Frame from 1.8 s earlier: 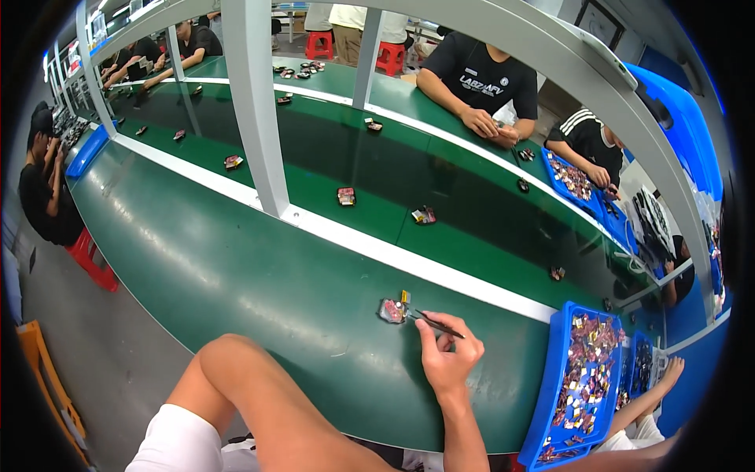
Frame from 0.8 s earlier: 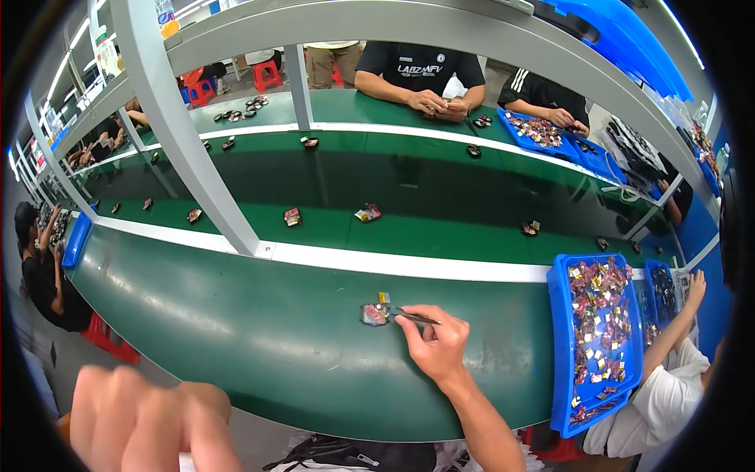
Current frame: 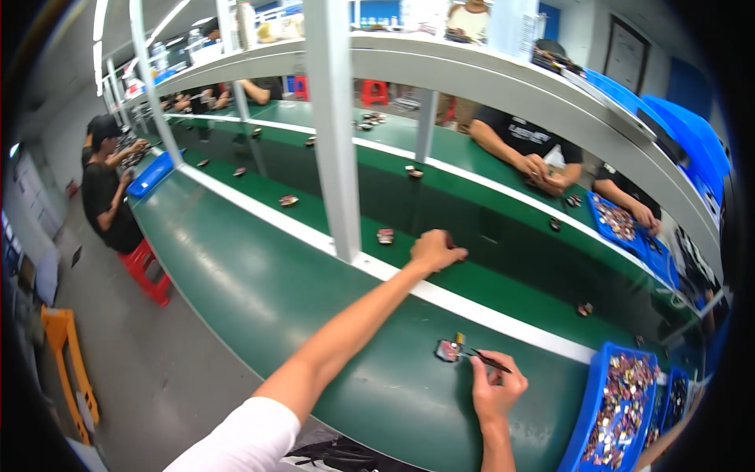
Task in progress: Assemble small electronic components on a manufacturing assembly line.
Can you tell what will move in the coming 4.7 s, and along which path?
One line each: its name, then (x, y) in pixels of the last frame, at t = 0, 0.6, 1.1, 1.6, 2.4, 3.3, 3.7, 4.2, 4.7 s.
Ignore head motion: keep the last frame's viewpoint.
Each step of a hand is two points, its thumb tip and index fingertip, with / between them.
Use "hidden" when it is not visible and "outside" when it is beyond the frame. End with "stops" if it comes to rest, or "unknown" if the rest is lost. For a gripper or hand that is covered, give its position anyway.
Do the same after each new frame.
black tweezers: (490, 361) (491, 365) (497, 353) (494, 349) (499, 345) (496, 337) (482, 343) stops
small electronic module with battery: (448, 241) (445, 272) (438, 316) (416, 310) (424, 312) (445, 328) stops
left hand: (465, 252)/(449, 252) (452, 282)/(444, 280) (442, 316)/(442, 310) (427, 312)/(425, 306) (431, 311)/(434, 297) (440, 322)/(439, 323) (440, 323)/(440, 321) (443, 322)/(446, 317) (443, 326)/(449, 319)
right hand: (476, 358)/(484, 354) (477, 361)/(486, 357) (484, 350)/(494, 346) (482, 347)/(491, 343) (489, 344)/(497, 338) (483, 336)/(491, 332) (466, 342)/(474, 338) stops

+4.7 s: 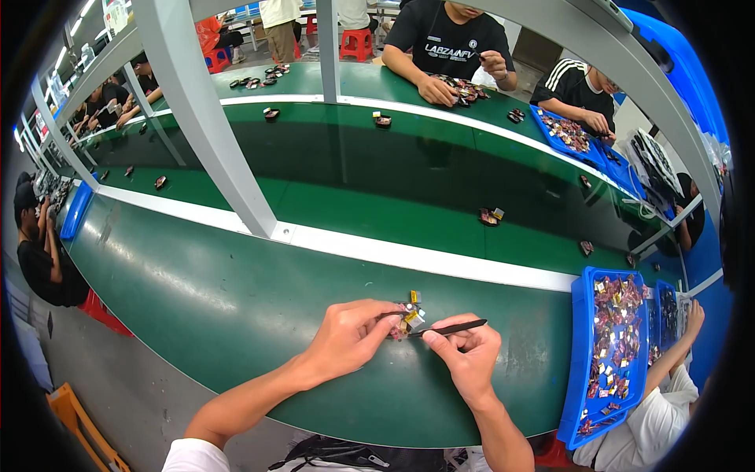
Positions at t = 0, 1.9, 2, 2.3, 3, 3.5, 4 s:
black tweezers: (449, 329) (461, 338) (461, 338) (461, 346) (455, 346) (447, 347) (439, 352)
left hand: (393, 320)/(400, 307) (398, 319)/(419, 308) (398, 319)/(419, 308) (398, 318)/(420, 310) (401, 330)/(417, 311) (397, 327)/(413, 309) (403, 332)/(414, 314)
right hand: (428, 333)/(435, 326) (434, 339)/(442, 334) (434, 339)/(443, 334) (434, 340)/(442, 338) (429, 343)/(438, 341) (423, 345)/(433, 340) (418, 353)/(420, 355)

